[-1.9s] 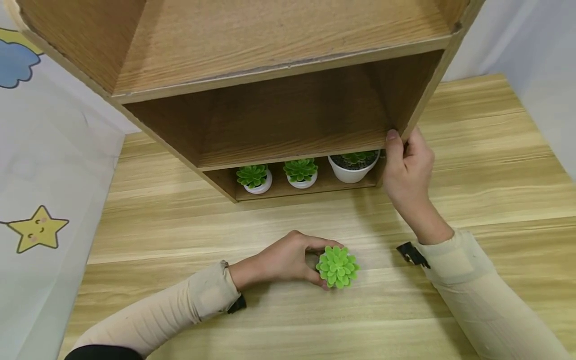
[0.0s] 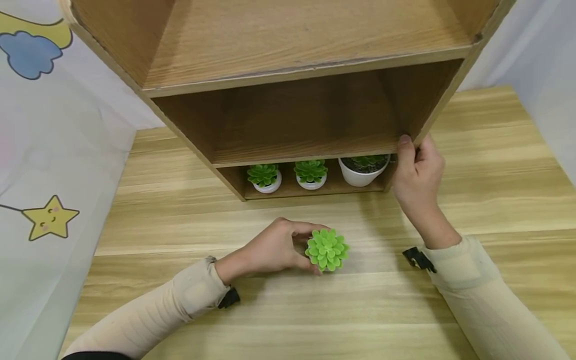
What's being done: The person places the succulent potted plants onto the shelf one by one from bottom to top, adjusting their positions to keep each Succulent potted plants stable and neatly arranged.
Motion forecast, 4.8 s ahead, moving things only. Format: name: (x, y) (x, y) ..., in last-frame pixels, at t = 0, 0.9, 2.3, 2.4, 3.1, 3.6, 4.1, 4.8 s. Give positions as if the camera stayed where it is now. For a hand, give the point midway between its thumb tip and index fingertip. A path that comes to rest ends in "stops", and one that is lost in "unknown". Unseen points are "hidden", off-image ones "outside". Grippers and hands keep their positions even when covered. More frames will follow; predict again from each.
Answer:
green succulent in small white pot: (327, 251) (304, 230) (285, 209) (283, 206) (274, 200) (272, 196) (269, 194) (266, 189)
left hand: (321, 251) (298, 232) (277, 211) (276, 209) (269, 203) (267, 202) (265, 201) (263, 198)

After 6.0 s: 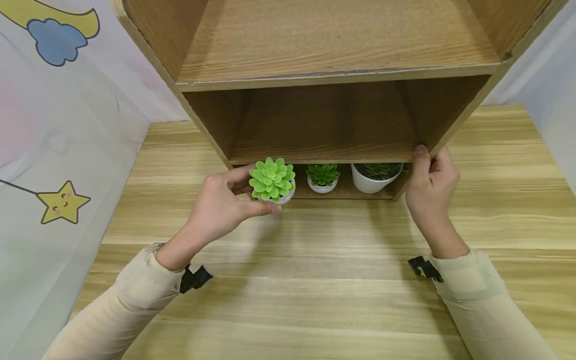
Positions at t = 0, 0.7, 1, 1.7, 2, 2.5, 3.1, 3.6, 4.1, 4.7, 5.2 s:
green succulent in small white pot: (273, 181) (270, 177) (269, 176) (273, 171) (269, 169) (267, 165) (266, 159) (264, 155) (264, 152) (260, 143) (266, 142)
left hand: (271, 190) (268, 186) (267, 185) (271, 180) (266, 179) (265, 175) (265, 170) (262, 167) (264, 163) (262, 156) (267, 155)

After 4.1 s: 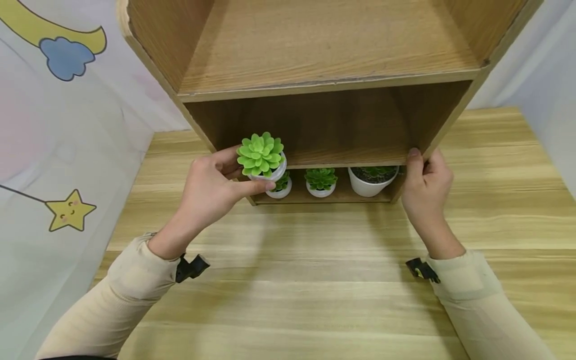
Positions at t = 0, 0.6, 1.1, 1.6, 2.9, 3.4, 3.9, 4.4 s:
green succulent in small white pot: (262, 157) (258, 149) (264, 148) (265, 144) (265, 137) stops
left hand: (262, 168) (260, 161) (265, 160) (266, 158) (269, 152) (269, 150) stops

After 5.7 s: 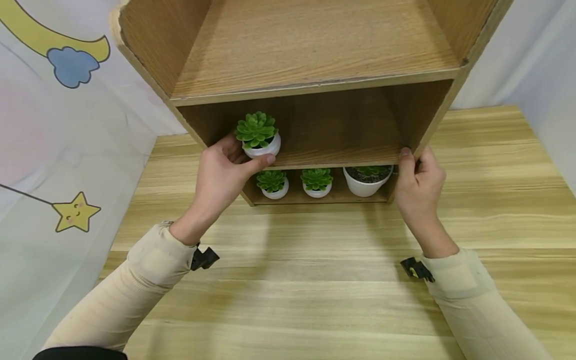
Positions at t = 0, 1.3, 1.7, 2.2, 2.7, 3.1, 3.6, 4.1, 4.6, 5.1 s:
left hand: (262, 146) (256, 143) (257, 145) (253, 150) (252, 156) (253, 158) (255, 162) (252, 166) (257, 179) (258, 185)

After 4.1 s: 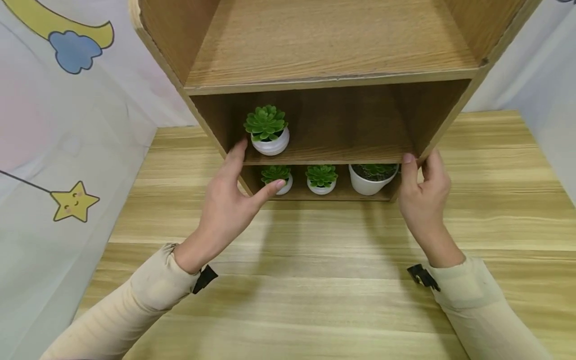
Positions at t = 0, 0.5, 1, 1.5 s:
left hand: (260, 160) (265, 173) (266, 180) (269, 184)

